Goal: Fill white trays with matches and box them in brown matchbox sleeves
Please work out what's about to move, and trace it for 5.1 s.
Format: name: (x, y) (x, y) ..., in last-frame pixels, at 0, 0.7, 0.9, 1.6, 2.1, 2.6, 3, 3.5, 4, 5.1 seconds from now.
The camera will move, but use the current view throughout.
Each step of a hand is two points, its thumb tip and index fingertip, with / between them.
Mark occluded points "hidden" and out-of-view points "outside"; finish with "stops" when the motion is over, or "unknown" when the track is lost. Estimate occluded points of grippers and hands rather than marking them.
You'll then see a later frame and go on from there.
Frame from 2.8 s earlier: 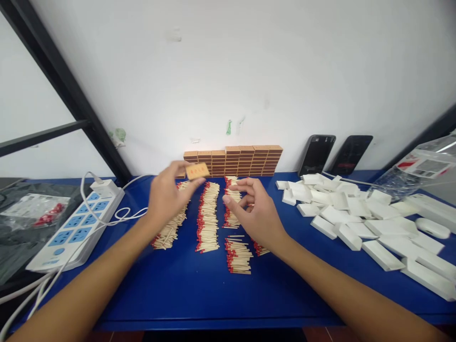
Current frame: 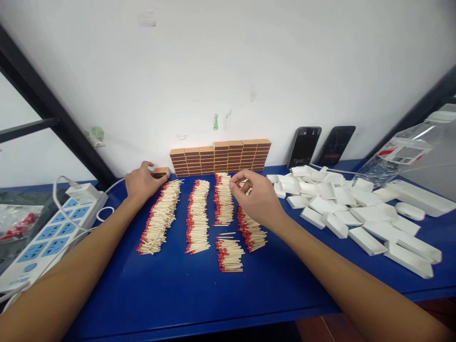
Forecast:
white matchbox tray: (289, 184) (289, 184) (289, 184) (289, 186) (289, 187) (289, 183) (271, 174) (209, 204) (201, 198) (202, 202)
left hand: (169, 174)/(154, 166) (161, 175)/(146, 168) (161, 175)/(145, 167) (160, 170)/(155, 170) (184, 187)/(181, 180) (191, 198)/(190, 193) (196, 201)/(196, 191) (207, 213)/(205, 199) (200, 205)/(196, 193) (203, 211)/(198, 197)
right hand: (232, 185)/(233, 188) (233, 185)/(234, 187) (235, 183)/(235, 184) (272, 178)/(279, 181) (281, 182)/(286, 180) (287, 194)/(287, 183) (269, 181)/(270, 170) (220, 213)/(217, 199) (236, 222)/(233, 227) (233, 224)/(238, 228)

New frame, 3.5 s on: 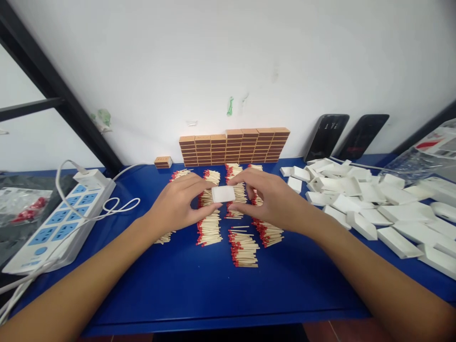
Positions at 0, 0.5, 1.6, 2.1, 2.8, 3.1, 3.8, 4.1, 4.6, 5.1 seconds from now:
white matchbox tray: (223, 194) (214, 187) (214, 191) (216, 195) (226, 204) (226, 205) (226, 202) (220, 195) (221, 197) (219, 194)
small bunch of red-tipped matches: hidden hidden (235, 220) (237, 215) (228, 205) (228, 207) (228, 208) hidden hidden hidden
left hand: (219, 204)/(217, 188) (212, 195)/(207, 183) (214, 201)/(209, 186) (214, 205)/(210, 191) (225, 215)/(220, 199) (225, 216)/(220, 202) (224, 214)/(222, 198) (218, 205)/(214, 190) stops
right hand: (234, 204)/(231, 189) (248, 214)/(245, 219) (246, 217)/(251, 220) (247, 207)/(255, 213) (239, 202)/(244, 208) (237, 205)/(242, 209) (236, 201)/(238, 206) (252, 216)/(247, 216) (247, 217)/(250, 221) (240, 213)/(233, 215)

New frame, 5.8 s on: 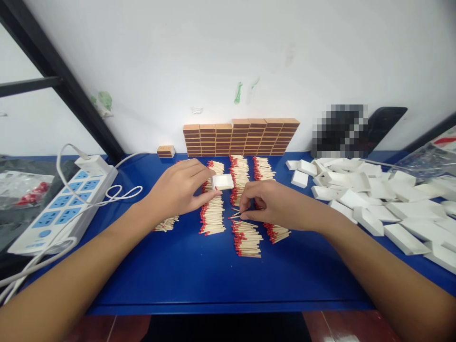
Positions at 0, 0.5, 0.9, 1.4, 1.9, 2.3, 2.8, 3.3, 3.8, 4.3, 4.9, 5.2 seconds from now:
white matchbox tray: (222, 181) (223, 181) (223, 182) (223, 182) (224, 184) (225, 186) (231, 194) (231, 195) (231, 194) (226, 186) stops
small bunch of red-tipped matches: (237, 215) (236, 215) (236, 214) (236, 215) (238, 215) (238, 213) (233, 196) (232, 199) (232, 200) hidden hidden hidden
small bunch of red-tipped matches: hidden hidden hidden hidden hidden hidden hidden hidden hidden (241, 222) (239, 212) (239, 212)
left hand: (219, 192)/(215, 177) (219, 193)/(215, 177) (219, 193)/(215, 177) (219, 193)/(216, 178) (221, 195)/(218, 180) (221, 196)/(218, 180) (231, 206)/(227, 189) (231, 207)/(227, 190) (231, 207)/(228, 189) (223, 197)/(219, 181) stops
right hand: (243, 216)/(245, 216) (245, 215)/(250, 217) (242, 212)/(247, 215) (243, 217)/(249, 214) (244, 213)/(250, 218) (244, 212)/(252, 217) (242, 194)/(248, 200) (240, 197)/(244, 201) (240, 195)/(244, 201) (254, 224)/(255, 222) (247, 211)/(251, 215) (251, 211)/(256, 215)

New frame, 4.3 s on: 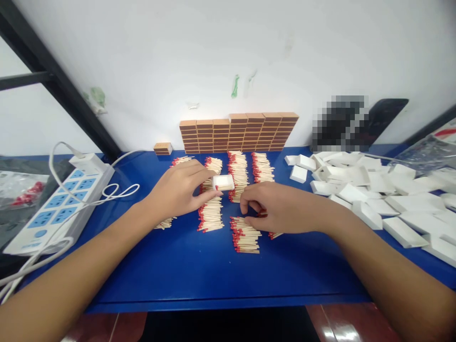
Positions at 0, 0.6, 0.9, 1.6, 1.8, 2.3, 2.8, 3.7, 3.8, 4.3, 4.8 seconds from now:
white matchbox tray: (223, 182) (222, 182) (222, 182) (222, 183) (222, 183) (227, 189) (230, 193) (223, 181) (222, 181) (223, 182) (224, 185)
small bunch of red-tipped matches: (239, 219) (236, 209) (237, 209) (235, 210) (235, 208) (233, 189) (231, 194) hidden hidden hidden hidden
small bunch of red-tipped matches: hidden hidden hidden hidden hidden hidden hidden hidden hidden (237, 202) (233, 190)
left hand: (221, 194)/(216, 178) (219, 192)/(216, 177) (219, 193)/(216, 178) (220, 194)/(216, 179) (220, 194)/(216, 178) (226, 201)/(222, 185) (229, 204)/(224, 188) (220, 192)/(215, 177) (222, 192)/(215, 177) (221, 192)/(216, 178) (222, 196)/(217, 181)
right hand: (252, 220)/(253, 218) (245, 208)/(249, 211) (249, 208)/(254, 212) (244, 206)/(247, 212) (242, 205)/(247, 212) (245, 186)/(247, 190) (242, 189)/(245, 194) (244, 202)/(242, 205) (244, 201)/(241, 205) (241, 200)/(245, 207) (242, 189)/(246, 195)

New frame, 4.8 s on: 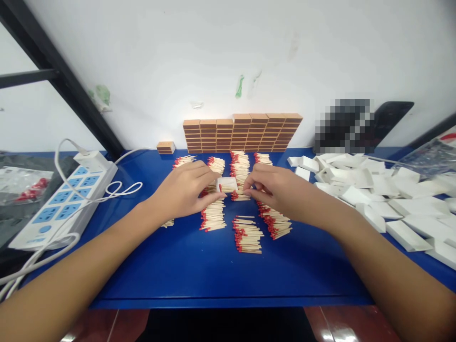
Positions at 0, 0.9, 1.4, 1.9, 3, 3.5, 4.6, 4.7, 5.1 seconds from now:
white matchbox tray: (227, 184) (234, 193) (227, 183) (227, 184) (231, 190) (235, 197) (228, 186) stops
small bunch of red-tipped matches: hidden hidden (240, 202) (241, 206) (235, 193) (236, 198) hidden hidden hidden
left hand: (225, 195)/(220, 181) (232, 204)/(227, 188) (225, 193)/(219, 178) (224, 193)/(219, 179) (229, 201)/(225, 185) (234, 208)/(228, 193) (226, 196)/(221, 180) stops
right hand: (246, 189)/(249, 195) (241, 188)/(241, 192) (248, 197)/(246, 203) (246, 204)/(249, 207) (248, 195)/(253, 198) (239, 196)/(244, 199) (244, 206)/(242, 206) (245, 205)/(245, 208) (244, 205)/(248, 210)

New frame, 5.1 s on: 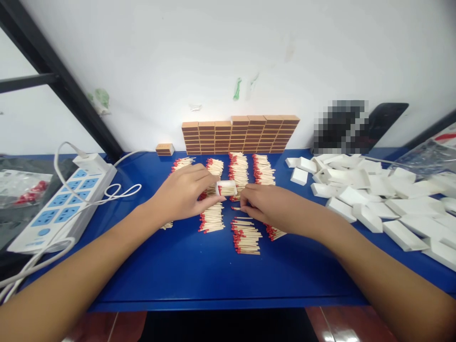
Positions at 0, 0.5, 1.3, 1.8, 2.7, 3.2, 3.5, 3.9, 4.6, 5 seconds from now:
white matchbox tray: (226, 188) (230, 193) (232, 196) (231, 192) (226, 179) (225, 181) (226, 182) (230, 186) (230, 184) (224, 175)
small bunch of red-tipped matches: (237, 209) (232, 194) (233, 197) (232, 193) hidden hidden hidden hidden hidden hidden
small bunch of red-tipped matches: hidden hidden hidden hidden hidden (239, 202) (242, 207) (234, 191) (231, 187) hidden
left hand: (225, 199)/(220, 183) (228, 205)/(223, 190) (233, 210)/(229, 191) (231, 203)/(228, 185) (223, 189)/(219, 173) (223, 190)/(219, 175) (223, 191)/(220, 177) (228, 196)/(225, 180) (228, 194)/(225, 177) (222, 184)/(217, 170)
right hand: (242, 206)/(246, 211) (243, 199)/(248, 201) (237, 193)/(239, 196) (241, 190)/(242, 191) (247, 198)/(249, 204) (251, 201)/(253, 207) (252, 208)/(256, 211) (244, 195)/(249, 197) (242, 190)/(242, 193) (244, 200)/(245, 203)

